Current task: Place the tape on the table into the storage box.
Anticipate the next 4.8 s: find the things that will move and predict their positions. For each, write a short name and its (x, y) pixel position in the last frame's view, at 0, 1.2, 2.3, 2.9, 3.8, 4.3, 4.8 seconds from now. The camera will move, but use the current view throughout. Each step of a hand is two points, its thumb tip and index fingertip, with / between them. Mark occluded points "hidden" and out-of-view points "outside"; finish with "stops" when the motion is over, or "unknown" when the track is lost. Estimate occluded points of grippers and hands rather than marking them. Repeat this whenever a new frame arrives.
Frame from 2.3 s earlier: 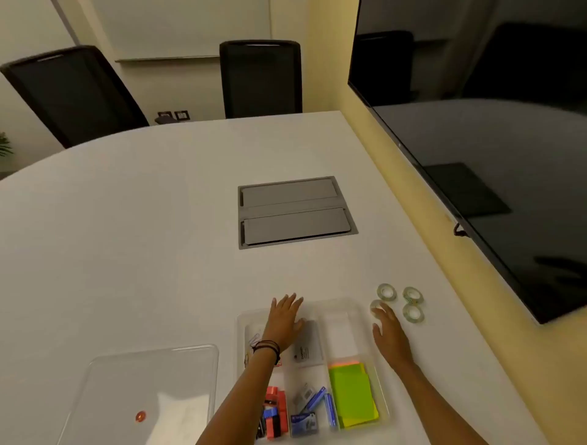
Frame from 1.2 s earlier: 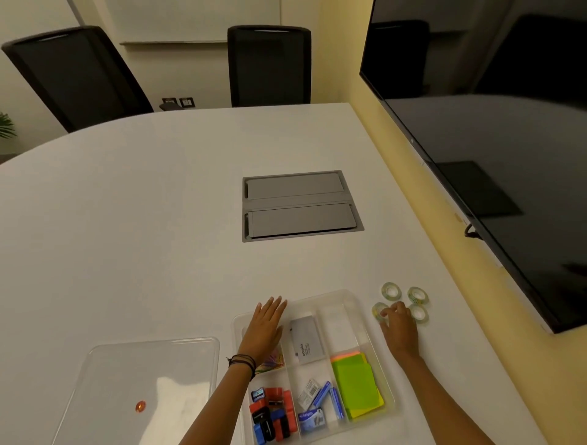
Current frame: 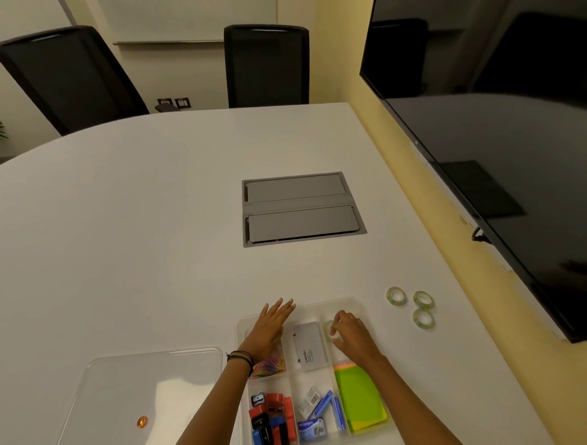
small clear tape roll: (396, 295) (391, 293) (365, 305) (338, 330) stops
small clear tape roll: (423, 318) (423, 318) (423, 318) (423, 318) (421, 319) (410, 345) (379, 354)
left hand: (281, 321)/(290, 298) (280, 324)/(286, 301) (282, 348)/(278, 309) (283, 349)/(279, 309) (285, 357)/(279, 309) stops
right hand: (334, 332)/(331, 327) (391, 309)/(383, 288) (357, 314)/(362, 298) (338, 337)/(335, 318) (418, 334)/(423, 318) (410, 355)/(410, 338) (391, 348)/(395, 341)

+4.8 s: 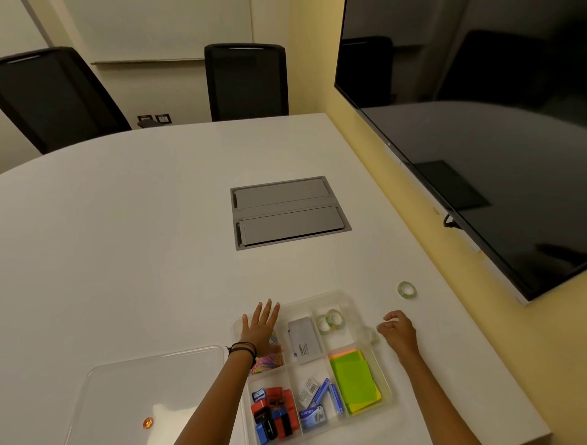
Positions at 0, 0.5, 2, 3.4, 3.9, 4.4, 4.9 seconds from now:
small clear tape roll: (371, 336) (378, 339) (332, 338) stops
small clear tape roll: (406, 290) (406, 290) (406, 290) (381, 322) (355, 310) (342, 334) (340, 337)
left hand: (285, 348)/(276, 303) (285, 348)/(275, 304) (285, 347)/(276, 303) (285, 346)/(275, 303) (284, 347)/(274, 303) (263, 353)/(255, 317) (208, 388)/(195, 355)
right hand: (381, 330)/(385, 323) (382, 347)/(375, 332) (328, 333)/(330, 323) (380, 330)/(379, 315) (354, 312)/(349, 302) (346, 333)/(343, 325) (323, 336)/(316, 329)

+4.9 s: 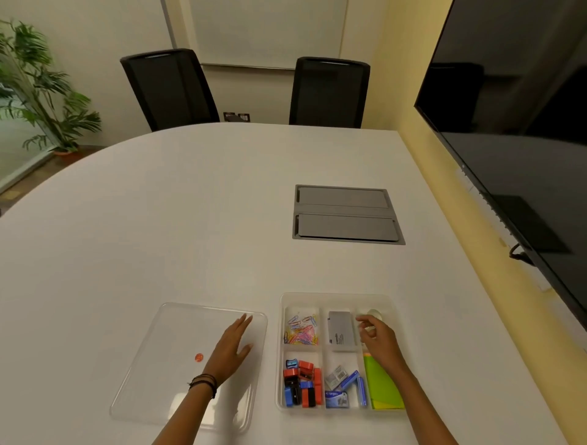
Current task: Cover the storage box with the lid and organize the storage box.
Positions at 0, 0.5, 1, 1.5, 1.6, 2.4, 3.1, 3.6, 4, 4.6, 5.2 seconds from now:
small clear tape roll: (374, 316) (374, 316) (374, 316) (374, 316) (374, 317) (365, 318) (364, 316) (362, 317) (362, 316) (362, 316) (367, 315)
left hand: (253, 342)/(247, 313) (210, 353)/(207, 328) (213, 366)/(206, 344) (250, 334)/(244, 315) (263, 325)/(257, 308) (281, 324)/(276, 316) stops
right hand: (362, 328)/(357, 321) (300, 338)/(290, 330) (335, 327)/(325, 317) (376, 323)/(376, 310) (375, 323)/(374, 312) (356, 328)/(362, 306) (359, 321)/(362, 306) (362, 324)/(362, 310) (364, 322)/(362, 309) (360, 323)/(361, 307) (383, 329)/(382, 326)

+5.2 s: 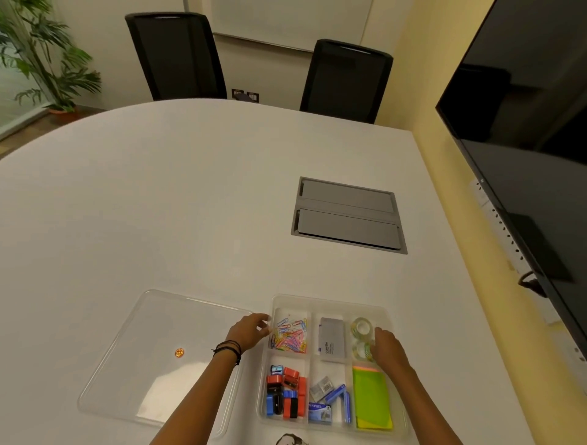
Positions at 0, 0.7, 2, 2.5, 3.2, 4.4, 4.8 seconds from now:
left hand: (271, 327)/(268, 318) (271, 327)/(268, 318) (272, 327)/(269, 318) (272, 327)/(269, 318) (271, 327)/(268, 318) (124, 359)/(113, 343) (128, 370)/(110, 353)
right hand: (377, 344)/(375, 339) (362, 347)/(367, 331) (371, 344)/(370, 344) (369, 346)/(371, 343) (366, 343)/(370, 339) (228, 417)/(214, 393) (233, 423)/(220, 401)

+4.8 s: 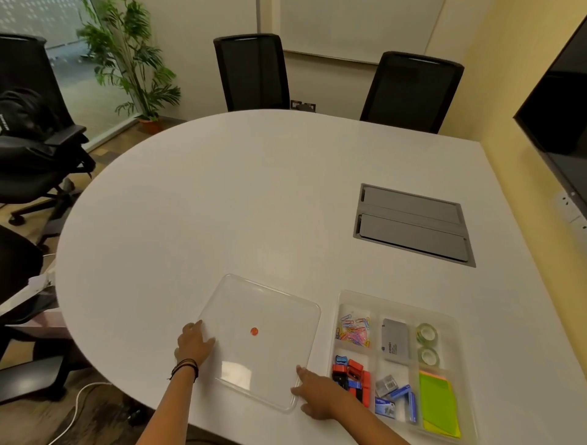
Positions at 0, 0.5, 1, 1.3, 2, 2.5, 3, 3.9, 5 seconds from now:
clear plastic lid with orange sticker: (254, 333) (251, 340) (249, 328) (241, 313) (331, 274) (407, 321) (409, 360) (389, 349) (386, 348)
left hand: (214, 339)/(199, 323) (198, 338)/(189, 340) (191, 311)/(192, 312) (188, 283)/(190, 284) (256, 269)/(258, 261) (332, 301)/(337, 297) (344, 357)/(341, 351) (324, 339)/(325, 335) (334, 308)/(326, 303)
right hand: (303, 399)/(290, 379) (306, 399)/(291, 386) (302, 392)/(292, 383) (317, 357)/(306, 349) (404, 314)/(433, 294) (483, 345)/(489, 337) (486, 376)/(482, 367) (460, 371)/(462, 361) (458, 344)/(461, 341)

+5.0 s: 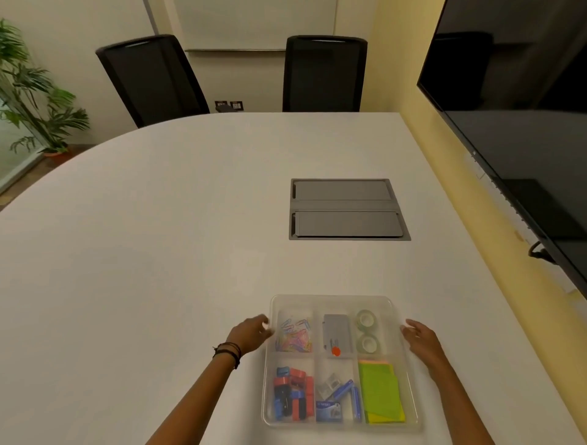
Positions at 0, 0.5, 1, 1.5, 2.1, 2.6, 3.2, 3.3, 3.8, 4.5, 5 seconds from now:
left hand: (273, 328)/(266, 323) (275, 295)/(282, 306) (274, 295)/(279, 309) (275, 296)/(279, 313) (288, 303)/(284, 286) (325, 368)/(329, 342) (325, 365)/(331, 339) (325, 364)/(332, 337) (291, 378)/(289, 348) (290, 388)/(290, 358) (299, 321)/(290, 296)
right hand: (401, 328)/(405, 323) (390, 295)/(385, 310) (388, 297)/(384, 314) (390, 297)/(383, 312) (390, 298)/(389, 313) (390, 306)/(392, 300) (390, 375)/(398, 349) (390, 375)/(397, 350) (391, 370)/(396, 357) (383, 371)/(397, 353) (375, 320)/(384, 298)

